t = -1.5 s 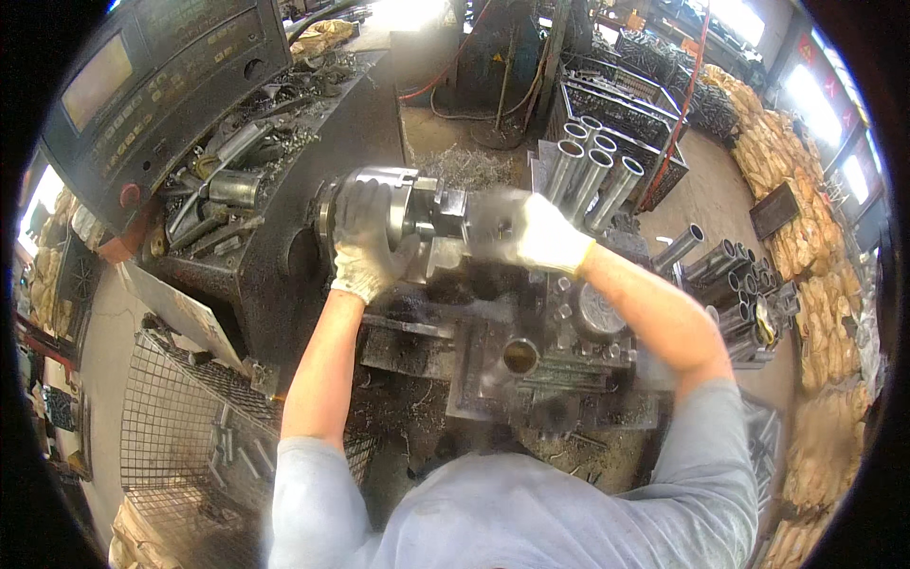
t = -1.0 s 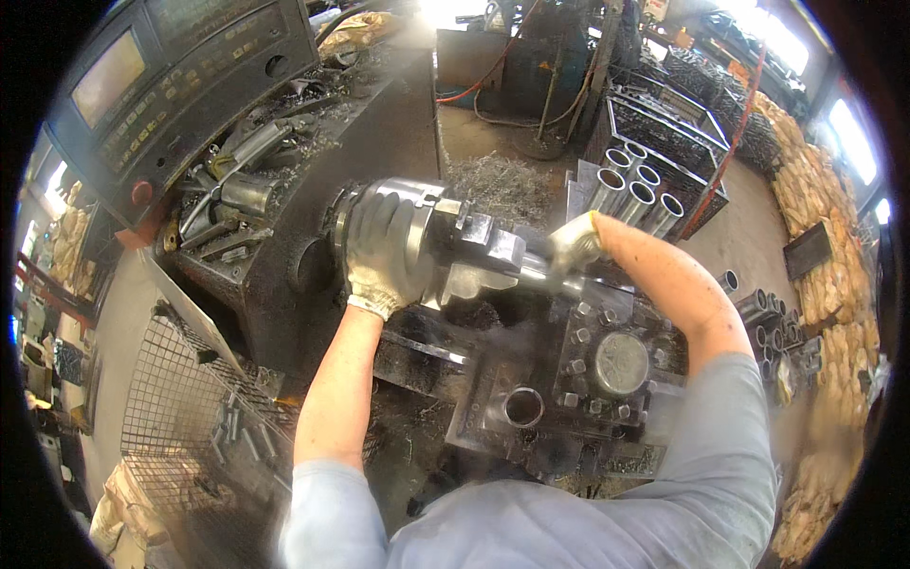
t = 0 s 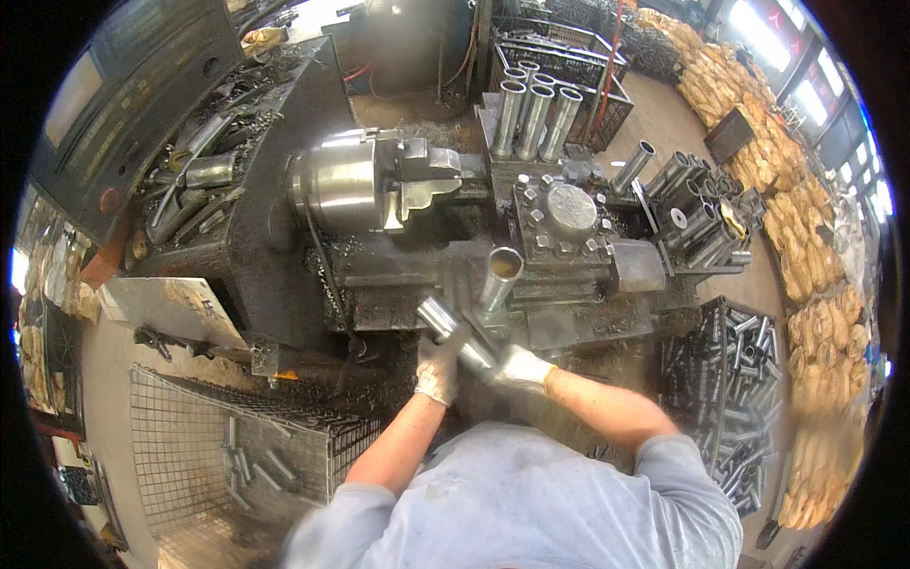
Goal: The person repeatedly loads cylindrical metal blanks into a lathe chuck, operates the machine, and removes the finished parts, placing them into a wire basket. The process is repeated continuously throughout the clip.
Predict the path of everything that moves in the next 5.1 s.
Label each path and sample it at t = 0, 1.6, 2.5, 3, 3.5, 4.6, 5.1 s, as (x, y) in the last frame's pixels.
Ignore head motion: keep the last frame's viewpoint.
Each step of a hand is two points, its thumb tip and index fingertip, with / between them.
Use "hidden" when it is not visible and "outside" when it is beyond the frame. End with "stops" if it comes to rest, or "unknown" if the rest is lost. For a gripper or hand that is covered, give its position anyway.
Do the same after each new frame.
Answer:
flared steel tube: (458, 337) (570, 310) (570, 310) (570, 310) (570, 310) outside outside
flared steel tube: (498, 282) (452, 234) (465, 173) (471, 169) (471, 169) hidden hidden
steel split sleeve half: (469, 354) (496, 246) hidden hidden hidden hidden hidden
steel split sleeve half: (478, 343) (495, 216) hidden hidden hidden hidden hidden
left hand: (459, 324)/(450, 316) (416, 243)/(440, 232) (260, 397)/(277, 395) (187, 269)/(162, 253) (284, 281)/(269, 261) outside outside
right hand: (482, 380)/(488, 364) (506, 255)/(486, 193) (476, 196)/(463, 171) (650, 219)/(651, 204) (634, 328)/(634, 310) outside outside

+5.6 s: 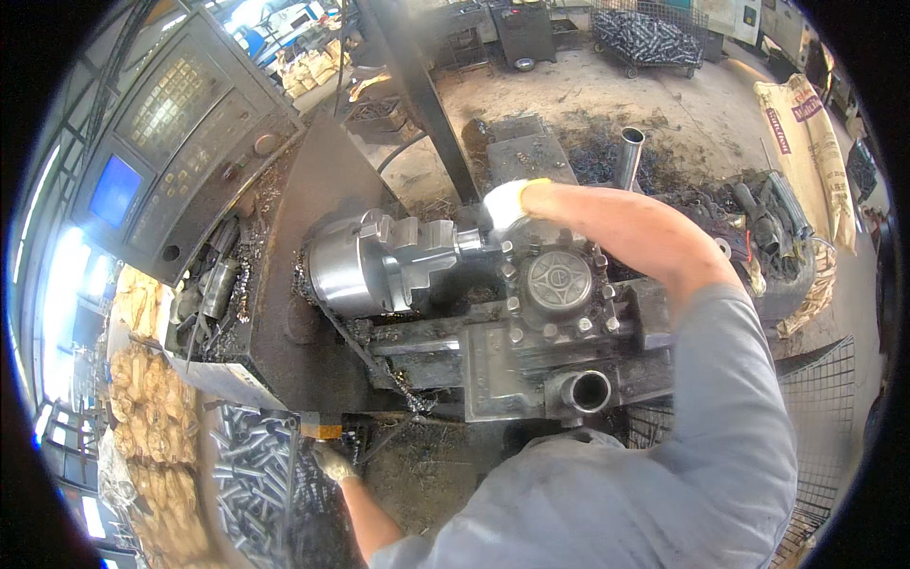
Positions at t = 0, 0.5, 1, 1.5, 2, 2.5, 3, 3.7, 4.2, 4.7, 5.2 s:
flared steel tube: (580, 394) (580, 394) (580, 394) (580, 394) (580, 394) (589, 396) (425, 412) (482, 221) (491, 238) (472, 244) (472, 244)
flared steel tube: (468, 240) (468, 240) (473, 236) (452, 329) (525, 411) hidden hidden hidden hidden hidden hidden
steel split sleeve half: hidden hidden hidden (499, 335) (484, 407) (473, 427) (429, 411) (508, 218) hidden hidden hidden
steel split sleeve half: hidden hidden hidden (533, 294) (497, 349) (497, 349) (510, 374) (507, 203) hidden hidden hidden
left hand: (322, 438)/(320, 439) (366, 286)/(336, 259) (377, 264)/(351, 231) (450, 344)/(413, 305) (456, 377)/(487, 373) (446, 394)/(488, 400) (419, 374)/(445, 375) (430, 382)/(433, 374) (322, 445)/(333, 438) (323, 445)/(327, 442) (259, 199)/(223, 172)
right hand: (502, 239)/(507, 225) (504, 175)/(517, 168) (497, 256)/(508, 244) (510, 361)/(516, 281) (562, 463)/(582, 439) (592, 400)/(610, 374) (501, 388)/(514, 367) (531, 216)/(509, 188) (525, 259)/(529, 240) (518, 232)/(513, 198) (533, 425)/(529, 405)

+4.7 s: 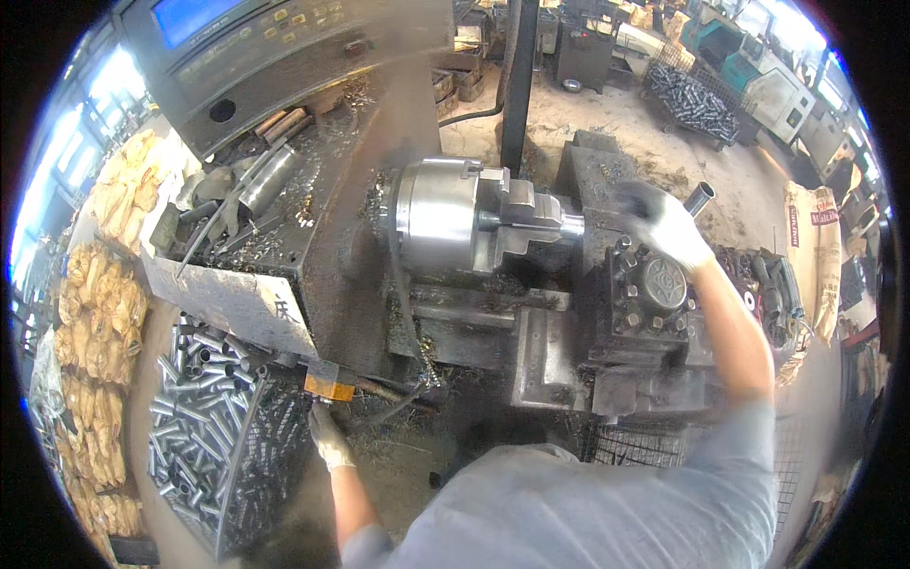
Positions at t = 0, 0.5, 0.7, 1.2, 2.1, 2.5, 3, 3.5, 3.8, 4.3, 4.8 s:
left hand: (315, 402)/(315, 399) (374, 94)/(344, 47) (405, 99)/(375, 61) outside outside outside outside unknown
right hand: (625, 230)/(621, 200) (596, 407)/(594, 387) (579, 423)/(575, 405) (464, 498)/(452, 489) outside unknown

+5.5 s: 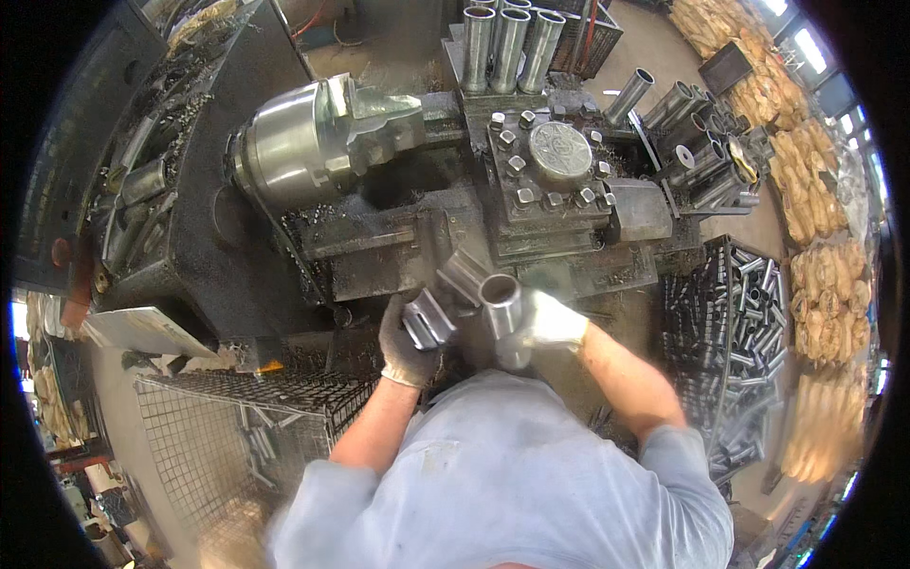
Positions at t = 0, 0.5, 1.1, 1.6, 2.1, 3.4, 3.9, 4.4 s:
flared steel tube: (503, 316) (567, 271) (567, 271) (567, 271) (567, 271) (567, 271) (567, 271) (541, 301)
flared steel tube: (540, 51) (540, 51) (465, 63) (380, 284) (411, 105) (438, 120) stops
steel split sleeve half: (428, 319) (410, 330) (378, 142) (366, 294) (454, 117) hidden hidden hidden
steel split sleeve half: (464, 276) (464, 276) (464, 276) (453, 257) (451, 87) hidden hidden hidden
left hand: (396, 294)/(428, 286) (350, 304)/(410, 283) (436, 183)/(360, 123) (315, 256)/(374, 237) (440, 230)/(427, 212) (136, 287)/(100, 281) (239, 304)/(224, 288) (460, 448)/(441, 442)
right hand: (510, 349)/(507, 324) (613, 175)/(610, 155) (468, 47)/(496, 28) (455, 278)/(463, 254) (490, 127)/(470, 73) (649, 166)/(648, 145) (628, 290)/(628, 266) (522, 311)/(524, 294)

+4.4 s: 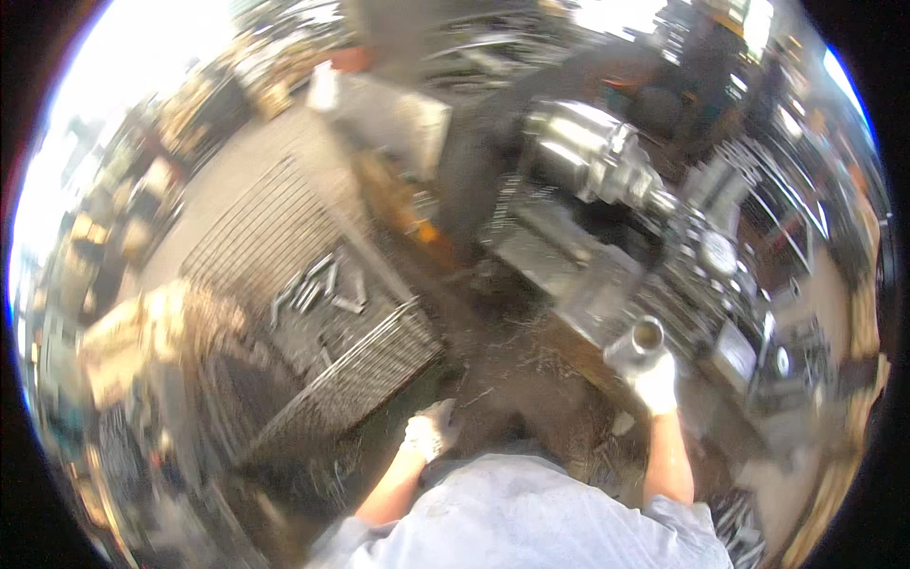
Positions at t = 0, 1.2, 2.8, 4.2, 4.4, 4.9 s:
flared steel tube: (637, 346) (228, 558) (220, 561) stops
left hand: (461, 420)/(452, 405) outside outside outside outside outside
right hand: (613, 354)/(623, 346) (247, 552)/(238, 545) outside outside outside/(298, 567) (231, 544)/(217, 534)

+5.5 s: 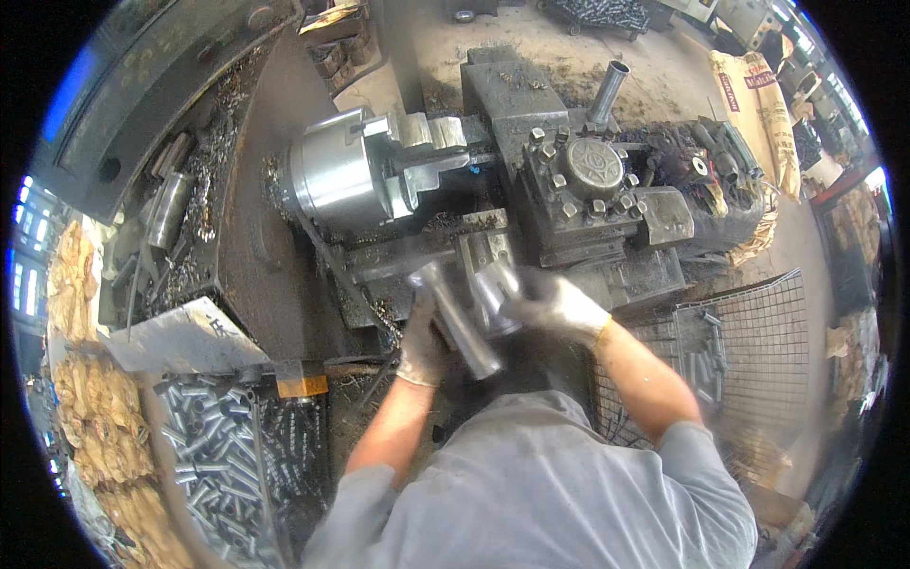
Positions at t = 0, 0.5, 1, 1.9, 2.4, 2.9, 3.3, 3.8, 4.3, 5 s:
flared steel tube: (455, 320) (630, 240) (489, 109) (475, 130) (472, 132) hidden hidden hidden hidden hidden
steel split sleeve half: (445, 327) (632, 303) (504, 111) hidden hidden hidden hidden hidden hidden hidden
steel split sleeve half: (495, 296) (669, 234) (501, 91) hidden hidden hidden hidden hidden hidden hidden
left hand: (424, 289)/(452, 280) (483, 167)/(476, 166) (463, 258)/(453, 236) (303, 407)/(310, 401) (240, 120)/(199, 89) (395, 353)/(387, 354) outside outside (406, 565)/(409, 561) (249, 526)/(254, 536)
right hand: (499, 313)/(507, 280) (617, 327)/(598, 244) (536, 105)/(517, 87) (488, 148)/(471, 117) (567, 279)/(550, 252) (491, 391)/(475, 379) (447, 484)/(440, 479) (418, 513)/(414, 504) (275, 505)/(269, 497) (195, 411)/(189, 401)

